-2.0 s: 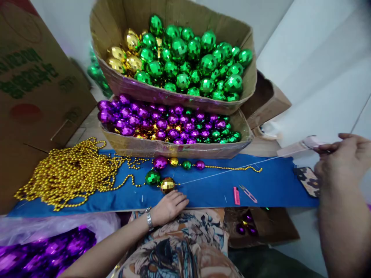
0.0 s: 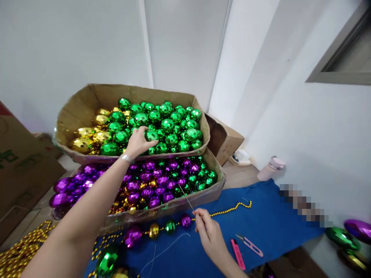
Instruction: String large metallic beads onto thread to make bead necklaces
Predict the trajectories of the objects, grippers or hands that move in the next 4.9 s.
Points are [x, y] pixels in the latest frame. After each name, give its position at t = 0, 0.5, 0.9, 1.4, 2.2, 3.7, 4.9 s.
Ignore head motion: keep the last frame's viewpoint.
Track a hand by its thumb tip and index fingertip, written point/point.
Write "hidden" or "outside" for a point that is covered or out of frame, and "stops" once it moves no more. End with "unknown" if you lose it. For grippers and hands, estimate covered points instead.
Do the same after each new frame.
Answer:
long threaded beading needle: [187, 198] [167, 209] [167, 212] [164, 218] [167, 233] [141, 245] [161, 249]
large green faceted bead: [151, 136] [142, 192] [142, 196] [137, 205] [148, 225] [151, 249] [164, 262]
left hand: [157, 144]/[150, 133] [133, 190]/[139, 189] [133, 194]/[138, 192] [137, 208]/[137, 197] [149, 228]/[145, 210] [129, 233]/[130, 237] [159, 246]/[159, 252]
right hand: [198, 218]/[193, 216] [185, 224]/[179, 222] [184, 225]/[178, 222] [183, 231]/[176, 227] [175, 238]/[170, 237] [169, 255]/[165, 259] [162, 255]/[162, 251]

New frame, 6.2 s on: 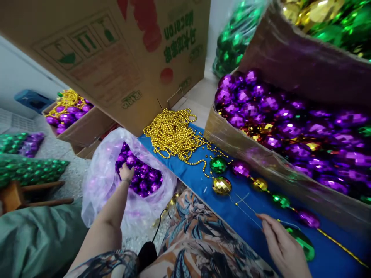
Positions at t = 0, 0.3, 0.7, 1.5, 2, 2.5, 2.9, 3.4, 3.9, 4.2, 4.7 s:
long threaded beading needle: [247, 205] [240, 196] [235, 199] [249, 216] [252, 216] [261, 223] [269, 230] [274, 236] [268, 237] [270, 239] [268, 235]
large purple faceted bead: hidden hidden [139, 165] [216, 183] [227, 195] [256, 212] [260, 215] [264, 222] [257, 223] [258, 219] [255, 217]
left hand: [135, 165]/[128, 162] [139, 160]/[132, 155] [145, 166]/[138, 161] [213, 180]/[216, 169] [227, 196]/[230, 178] [258, 217]/[253, 187] [265, 225]/[256, 192] [267, 232]/[261, 198] [250, 205]/[251, 192] [215, 157]/[214, 154] [233, 175]/[231, 171]
right hand: [264, 225]/[258, 216] [253, 215]/[248, 208] [249, 215]/[241, 209] [273, 246]/[260, 232] [282, 249]/[268, 233] [274, 241]/[262, 228] [286, 249]/[271, 238] [283, 248]/[269, 235] [271, 243]/[262, 240] [275, 245]/[266, 240] [274, 245]/[263, 240]

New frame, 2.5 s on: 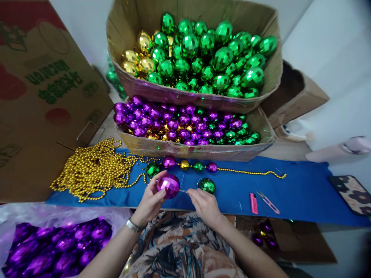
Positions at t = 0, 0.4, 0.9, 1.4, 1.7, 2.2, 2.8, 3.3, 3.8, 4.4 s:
long threaded beading needle: [183, 191] [186, 192] [188, 193] [192, 196] [194, 196] [190, 195] [192, 193] [186, 187] [186, 174] [348, 152]
large purple faceted bead: [169, 186] [171, 186] [176, 189] [182, 193] [184, 190] [180, 190] [180, 192] [187, 194] [196, 193] [243, 192]
left hand: [166, 189]/[165, 172] [171, 190]/[168, 173] [176, 193]/[172, 175] [170, 185]/[172, 176] [145, 167]/[144, 165] [152, 172]/[154, 170] [166, 182]/[166, 177] [179, 187]/[181, 187] [195, 199]/[197, 182] [209, 202]/[209, 173]
right hand: [192, 195]/[186, 194] [196, 195]/[190, 196] [193, 195]/[188, 194] [194, 198]/[191, 201] [196, 198]/[193, 200] [193, 199]/[189, 201] [194, 199]/[190, 200] [194, 194]/[190, 185] [197, 185]/[191, 184] [316, 185]/[296, 183]

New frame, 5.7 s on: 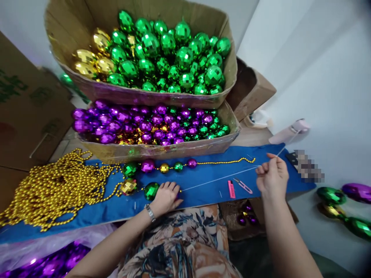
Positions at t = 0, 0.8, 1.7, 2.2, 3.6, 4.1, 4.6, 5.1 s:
long threaded beading needle: [286, 145] hidden [192, 159] [181, 166] [174, 172] [174, 179] [172, 180] [172, 185]
large green faceted bead: [152, 192] hidden [132, 194] stops
large purple faceted bead: [177, 194] [158, 189] stops
medium gold faceted bead: hidden hidden [165, 126] [163, 153] [161, 162] [160, 170] [158, 172] [161, 178]
left hand: [181, 200]/[179, 189] [170, 166]/[171, 162] [169, 127]/[167, 121] [167, 158]/[161, 144] [161, 167]/[157, 151] [163, 177]/[157, 161] [161, 180]/[155, 163] [158, 178]/[159, 167]

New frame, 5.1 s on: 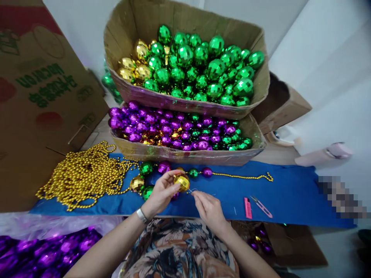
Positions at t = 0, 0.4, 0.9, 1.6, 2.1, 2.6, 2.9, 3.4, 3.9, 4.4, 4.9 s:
long threaded beading needle: [191, 192] [190, 179] [186, 181] [175, 186] [177, 187] [194, 184] [196, 182] [191, 179] [194, 181] [199, 177] [205, 173]
medium gold faceted bead: [181, 183] [197, 186] [192, 189] [184, 193] [185, 194] [197, 193] [202, 192] [211, 193] stops
medium green faceted bead: hidden hidden hidden hidden hidden hidden hidden hidden hidden [234, 142] [198, 148]
left hand: [180, 183]/[180, 172] [137, 167]/[137, 165] [133, 167]/[134, 166] [165, 179]/[166, 175] [173, 184]/[171, 180] [187, 185]/[190, 185] [196, 175]/[200, 176] [210, 141]/[206, 139] [226, 145]/[230, 141] [238, 145]/[238, 138] [195, 144]/[197, 138]
right hand: [198, 197]/[192, 195] [207, 197]/[202, 196] [203, 200]/[198, 199] [196, 203]/[191, 203] [196, 203]/[192, 202] [204, 194]/[199, 189] [200, 189]/[194, 187] [204, 191]/[197, 186] [205, 193]/[198, 189] [210, 192]/[202, 188] [216, 191]/[209, 188]

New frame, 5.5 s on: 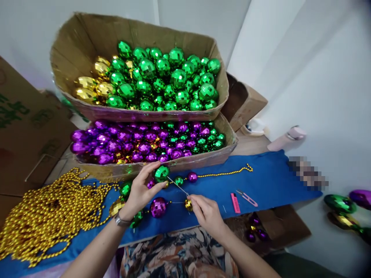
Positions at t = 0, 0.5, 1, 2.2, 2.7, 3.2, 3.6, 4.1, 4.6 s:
long threaded beading needle: [179, 187] [177, 188] [178, 189] [178, 196] [175, 197] [182, 198] [174, 187] [169, 193] [165, 196]
medium green faceted bead: [162, 174] [159, 175] [158, 176] [169, 190] [167, 189] [173, 191] [182, 196] [177, 201] [174, 205]
left hand: [165, 182]/[161, 164] [162, 183]/[158, 166] [161, 184]/[157, 168] [169, 193]/[160, 173] [162, 185]/[161, 177] [173, 195]/[165, 176] [127, 186]/[127, 182] [114, 194]/[112, 197] [152, 184]/[153, 185]
right hand: [194, 201]/[187, 199] [193, 202]/[187, 199] [195, 203]/[189, 199] [186, 201]/[181, 201] [178, 202]/[178, 202] [187, 203]/[186, 204] [190, 203]/[189, 206] [187, 208]/[184, 211] [184, 212]/[183, 214]

